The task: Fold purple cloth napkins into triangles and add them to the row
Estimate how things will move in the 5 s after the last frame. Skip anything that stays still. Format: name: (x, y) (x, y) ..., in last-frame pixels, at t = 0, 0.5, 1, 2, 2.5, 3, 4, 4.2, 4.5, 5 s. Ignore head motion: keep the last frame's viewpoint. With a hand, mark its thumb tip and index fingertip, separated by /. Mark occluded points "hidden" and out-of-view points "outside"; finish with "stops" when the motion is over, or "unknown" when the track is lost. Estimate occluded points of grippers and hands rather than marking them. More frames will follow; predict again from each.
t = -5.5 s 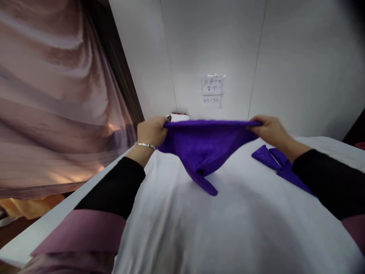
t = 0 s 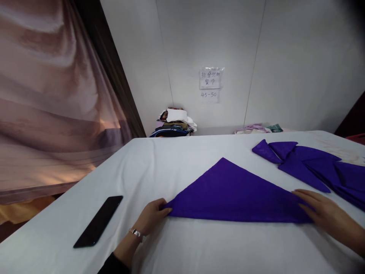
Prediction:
purple cloth napkin: (228, 196) (231, 196) (231, 196) (231, 196) (231, 196) (231, 196) (248, 196) (251, 194) (250, 193) (243, 195)
left hand: (171, 209)/(167, 213) (162, 214)/(157, 218) (203, 229)/(203, 204) (212, 229)/(209, 202) (188, 227)/(184, 205) (170, 214)/(167, 203) (212, 196)/(209, 182) (231, 202)/(230, 184) (237, 216)/(232, 192) (195, 200)/(193, 191)
right hand: (298, 206)/(291, 195) (247, 231)/(236, 209) (217, 236)/(208, 209) (264, 224)/(256, 199) unknown

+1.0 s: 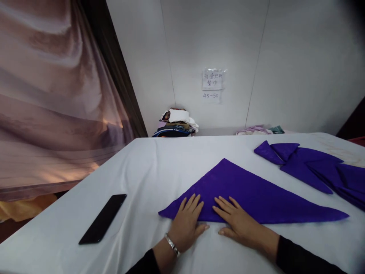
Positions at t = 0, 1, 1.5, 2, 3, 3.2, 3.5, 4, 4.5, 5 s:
purple cloth napkin: (234, 193) (234, 193) (234, 193) (234, 193) (251, 196) (254, 194) (253, 194) (245, 195) (229, 198) (223, 185)
left hand: (207, 227)/(206, 203) (215, 227)/(212, 201) (192, 226)/(188, 203) (174, 212)/(171, 202) (217, 194)/(213, 181) (236, 200)/(235, 184) (241, 215)/(236, 191) (199, 198)/(197, 190) (191, 185)/(188, 180) (190, 173)/(190, 175)
right hand: (221, 235)/(212, 208) (267, 224)/(259, 199) unknown

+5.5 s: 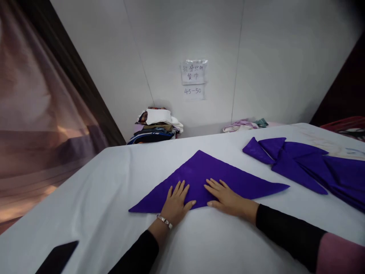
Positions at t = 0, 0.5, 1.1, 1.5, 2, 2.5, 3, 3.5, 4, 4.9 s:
purple cloth napkin: (204, 178) (204, 178) (204, 178) (204, 178) (204, 178) (208, 187) (212, 198) (215, 193) (205, 196) (199, 195)
left hand: (194, 201)/(191, 185) (193, 198)/(189, 184) (189, 220)/(182, 203) (163, 221)/(156, 209) (133, 218)/(135, 202) (134, 227)/(138, 217) (135, 252)/(139, 244) (137, 254)/(139, 247) (136, 259)/(137, 265) (134, 253)/(131, 269)
right hand: (210, 203)/(204, 185) (287, 198)/(285, 184) (251, 213)/(246, 194) (243, 214)/(239, 196) (247, 212)/(242, 196) (258, 203)/(252, 199) (258, 216)/(250, 204) (193, 215)/(187, 214) (174, 212)/(167, 216) (166, 206)/(167, 209)

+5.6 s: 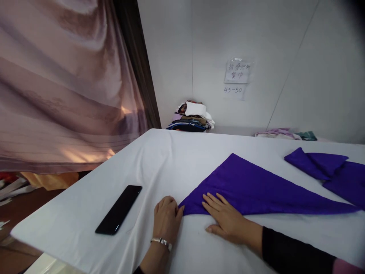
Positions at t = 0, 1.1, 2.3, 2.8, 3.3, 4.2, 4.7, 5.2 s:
left hand: (181, 206)/(179, 214) (230, 217)/(222, 195) (228, 220)/(220, 194) (227, 219)/(220, 194) (225, 213)/(216, 191) (223, 209)/(215, 188) (225, 210)/(217, 189) (231, 216)/(220, 192)
right hand: (207, 231)/(201, 204) (232, 240)/(223, 208) (226, 176)/(221, 165) (230, 174)/(228, 163) (293, 206)/(286, 189) (352, 216)/(351, 203) (262, 237)/(249, 204) unknown

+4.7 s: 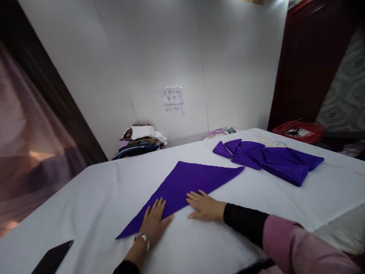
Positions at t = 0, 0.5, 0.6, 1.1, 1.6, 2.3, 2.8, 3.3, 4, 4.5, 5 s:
purple cloth napkin: (184, 186) (184, 186) (184, 186) (184, 186) (184, 186) (188, 187) (185, 190) (199, 185) (202, 200) (209, 193) (207, 195)
left hand: (172, 215)/(166, 201) (174, 217)/(168, 202) (175, 218)/(168, 202) (188, 216)/(181, 198) (151, 232)/(145, 217) (128, 237)/(139, 224) (137, 231)/(139, 232) (188, 205)/(193, 203) (187, 188)/(195, 197) (187, 185)/(185, 187) (189, 184)/(190, 187)

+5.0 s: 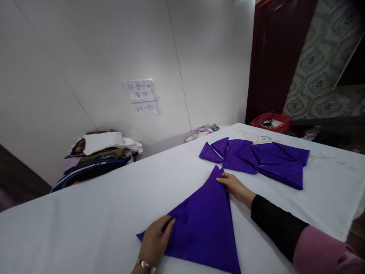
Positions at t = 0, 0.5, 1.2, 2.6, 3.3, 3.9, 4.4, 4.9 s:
purple cloth napkin: (201, 227) (200, 219) (201, 216) (207, 215) (204, 216) (185, 220) (180, 222) (180, 222)
left hand: (174, 220)/(176, 221) (170, 219)/(169, 217) (165, 217)/(165, 217) (193, 238)/(190, 216) (155, 221)/(153, 227) (182, 221)/(177, 205) (225, 273)/(211, 227) (224, 270)/(212, 226)
right hand: (216, 180)/(218, 179) (223, 174)/(225, 179) (224, 171)/(224, 174) (226, 171)/(226, 172) (224, 171)/(222, 167) (217, 180)/(212, 174) (219, 176)/(214, 172) (201, 243)/(190, 218)

